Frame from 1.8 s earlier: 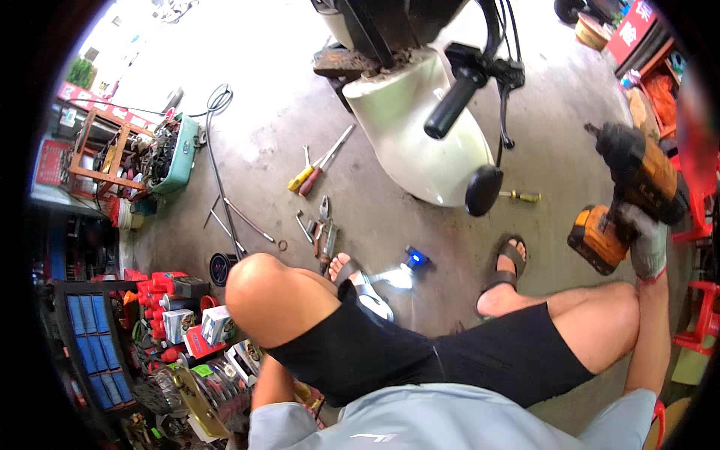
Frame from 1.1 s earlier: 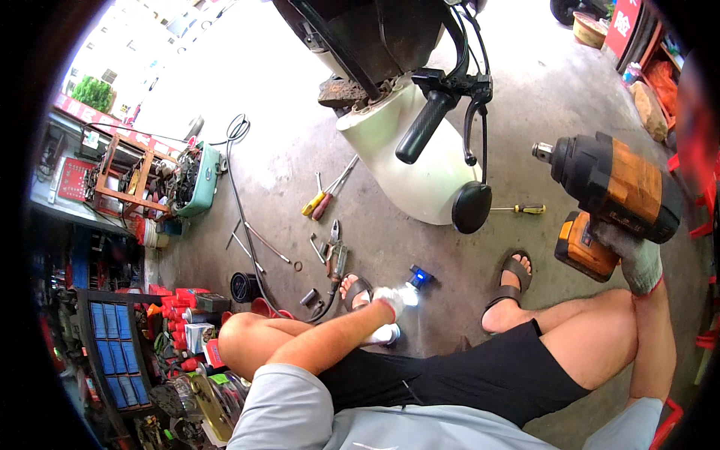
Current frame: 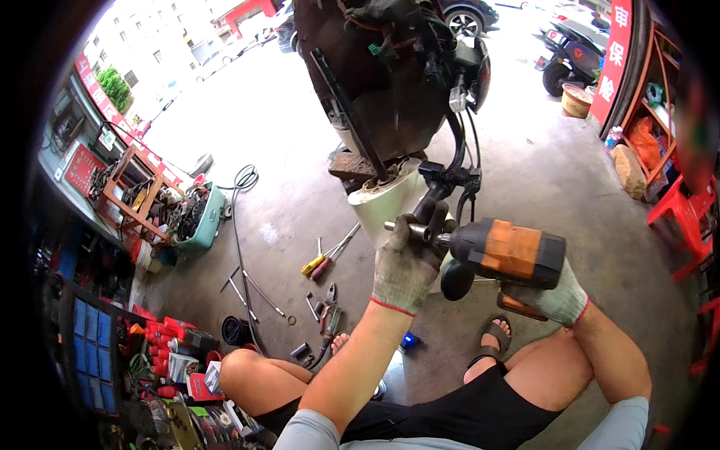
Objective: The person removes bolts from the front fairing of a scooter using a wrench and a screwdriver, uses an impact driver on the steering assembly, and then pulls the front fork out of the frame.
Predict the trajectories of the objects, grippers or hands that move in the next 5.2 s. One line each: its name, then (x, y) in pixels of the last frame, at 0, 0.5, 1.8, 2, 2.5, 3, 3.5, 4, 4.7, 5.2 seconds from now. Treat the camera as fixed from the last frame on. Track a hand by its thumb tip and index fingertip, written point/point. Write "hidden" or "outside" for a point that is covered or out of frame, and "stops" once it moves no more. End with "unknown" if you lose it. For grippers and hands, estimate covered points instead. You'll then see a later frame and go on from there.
orange and black cordless impact driver: (510, 256) (509, 251) (510, 245) (486, 195) (394, 119) (393, 117) (395, 121) (388, 120) (391, 119) (394, 116)
long steel socket: (403, 228) (417, 231) (415, 214) (399, 190) (390, 159) (403, 167) hidden hidden hidden hidden
left hand: (396, 217)/(415, 213) (410, 215)/(430, 209) (429, 203)/(456, 192) (415, 180)/(439, 165) (408, 146)/(422, 133) (427, 158)/(435, 149) (425, 162)/(437, 149) (436, 155)/(438, 146) (426, 157)/(431, 148) (438, 150)/(439, 147)
right hand: (507, 292)/(503, 253) (506, 288)/(501, 247) (497, 276)/(495, 250) (476, 232)/(474, 208) (385, 125)/(406, 131) (383, 128)/(404, 133) (384, 132)/(405, 133) (378, 133)/(397, 138) (383, 130)/(400, 134) (384, 130)/(406, 132)

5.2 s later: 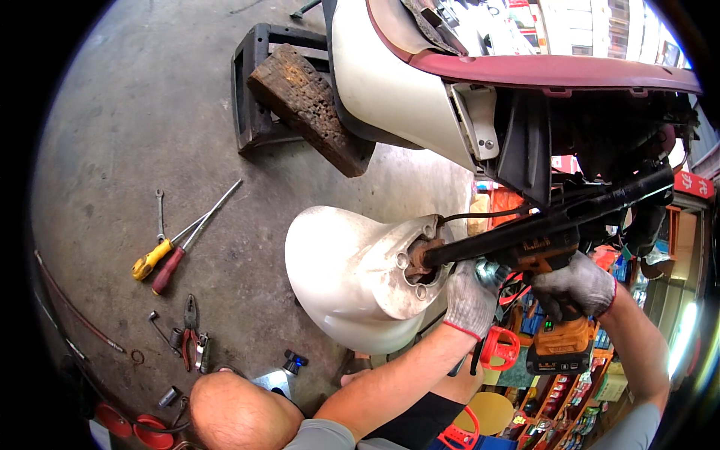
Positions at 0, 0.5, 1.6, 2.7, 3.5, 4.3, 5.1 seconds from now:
orange and black cordless impact driver: (544, 259) (546, 266) (525, 240) (518, 221) (521, 218) (554, 255) (523, 287)
long steel socket: hidden hidden (440, 227) (440, 229) (439, 229) hidden (429, 289)
left hand: (494, 262)/(492, 250) (482, 251)/(490, 243) (492, 254)/(494, 244) (493, 255)/(488, 232) (467, 238)/(481, 226) (503, 275)/(502, 251) (452, 286)/(478, 261)
right hand: (536, 286)/(525, 272) (540, 293)/(531, 277) (527, 257)/(515, 248) (523, 254)/(521, 255) (530, 255)/(524, 249) (551, 291)/(539, 262) (522, 333)/(513, 296)

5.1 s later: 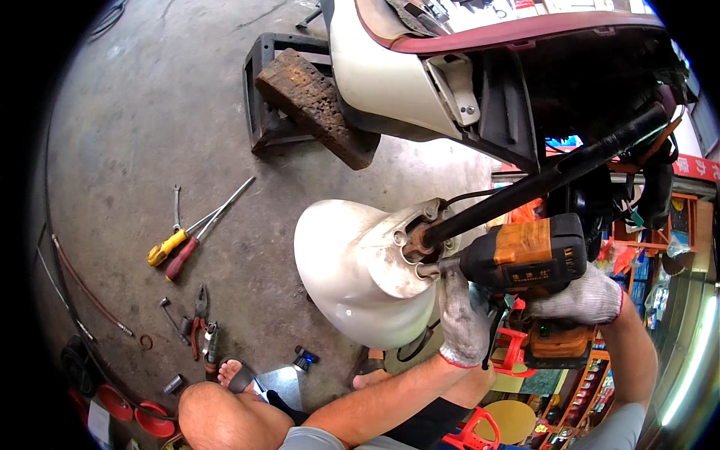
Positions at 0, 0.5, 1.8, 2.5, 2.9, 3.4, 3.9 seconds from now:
orange and black cordless impact driver: (529, 264) (529, 261) (537, 266) (522, 237) (515, 233) (517, 225) (517, 222)
long steel socket: (429, 270) (427, 270) (430, 270) (409, 239) stops
left hand: (452, 265)/(481, 242) (439, 257)/(478, 235) (456, 261)/(488, 245) (433, 232)/(468, 212) (428, 227)/(470, 209) (427, 230)/(463, 218) (428, 227)/(468, 215)
right hand: (530, 315)/(519, 276) (533, 313)/(517, 273) (541, 320)/(526, 280) (519, 293)/(506, 251) (505, 284)/(495, 252) (508, 272)/(500, 252) (514, 272)/(502, 246)

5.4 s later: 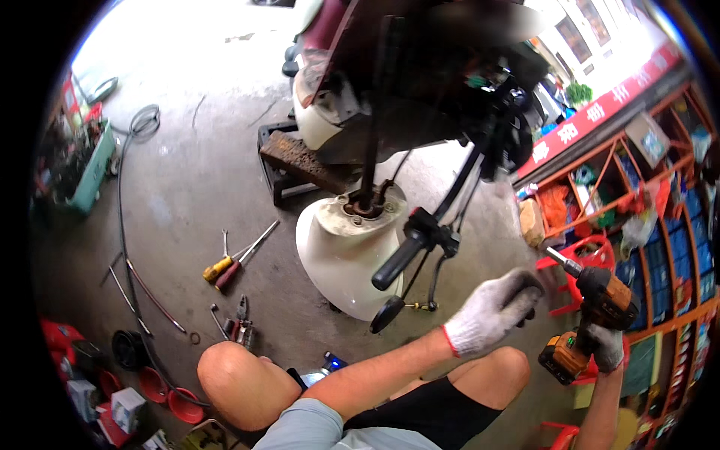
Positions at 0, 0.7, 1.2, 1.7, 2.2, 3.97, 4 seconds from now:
orange and black cordless impact driver: (599, 308) (535, 367) (499, 373) (512, 369) (518, 375) stops
long steel socket: (557, 256) (524, 341) (510, 362) (518, 360) hidden hidden hidden
left hand: (534, 290)/(538, 290) (480, 230)/(476, 228) (317, 191)/(308, 177) (343, 213)/(345, 196) (353, 213)/(354, 206) (444, 316)/(443, 297) (442, 316)/(441, 297)
right hand: (588, 328)/(590, 305) (494, 360)/(496, 361) (471, 364)/(469, 371) (477, 360)/(478, 360) (491, 332)/(493, 326) (471, 302)/(440, 299) (462, 303)/(435, 300)

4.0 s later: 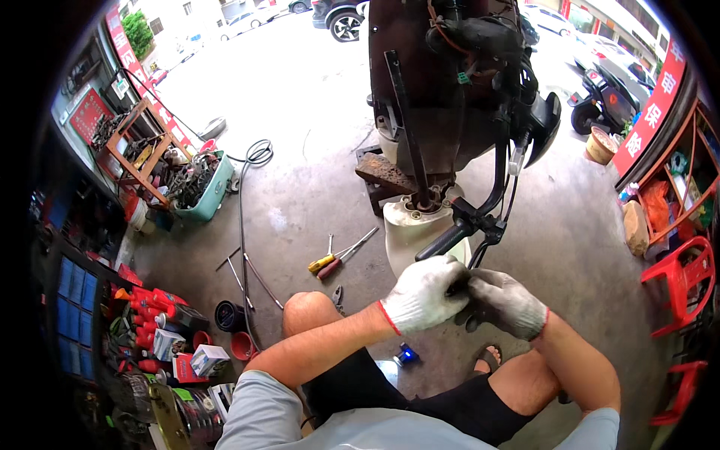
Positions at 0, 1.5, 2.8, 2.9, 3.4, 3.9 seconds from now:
small red plastic bowl: (266, 369) (266, 369) (266, 369) (266, 369) (253, 374) (294, 305)
left hand: (462, 295)/(463, 277) (420, 210)/(419, 202) (230, 359)/(229, 360) (245, 371)/(241, 371) (247, 381)/(243, 384) (284, 314)/(286, 318)
right hand: (478, 282)/(462, 282) (493, 283)/(477, 291) (523, 282)/(521, 285) (509, 287)/(510, 292) (492, 310)/(496, 316) (393, 308)/(387, 307)

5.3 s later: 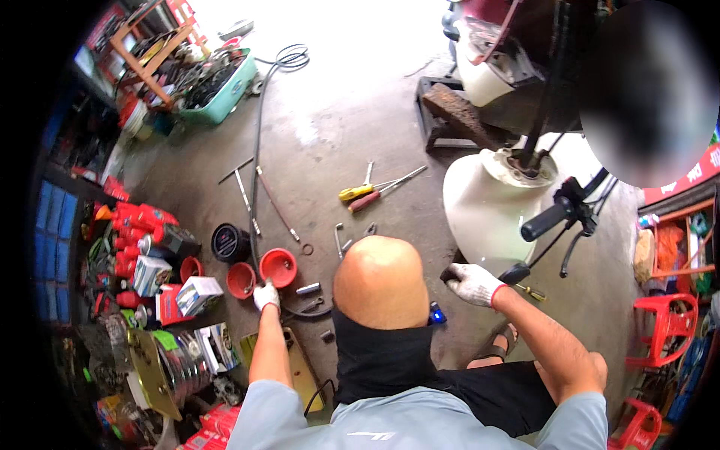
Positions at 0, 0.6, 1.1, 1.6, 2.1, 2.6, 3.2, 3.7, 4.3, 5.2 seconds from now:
small red plastic bowl: (278, 268) (283, 263) (253, 264) (273, 262) (278, 270) (293, 276) stops
white scooter front fender: (495, 210) (495, 210) (495, 210) (495, 210) (495, 210) (495, 210) (501, 215) (499, 213) (519, 202) (522, 188)
black scooter handlebar with mirror: (587, 189) (587, 189) (587, 189) (587, 189) (587, 189) (587, 189) (587, 189) (593, 198) (615, 210) (611, 194)
left hand: (273, 273)/(270, 280) (278, 273)/(273, 280) (258, 276)/(266, 278) (271, 277)/(277, 279) (276, 283)/(273, 291) (381, 145)/(381, 144) (498, 196)/(494, 131) (508, 196)/(500, 142) (527, 176)/(515, 121) (542, 160)/(524, 103)
right hand: (454, 282)/(451, 277) (515, 296)/(505, 291) (510, 289)/(503, 288) (512, 285)/(505, 285) (533, 294)/(527, 285) (562, 284)/(552, 278) (567, 278)/(557, 276) (573, 232)/(564, 233) (610, 253)/(605, 256) (618, 166)/(605, 158)

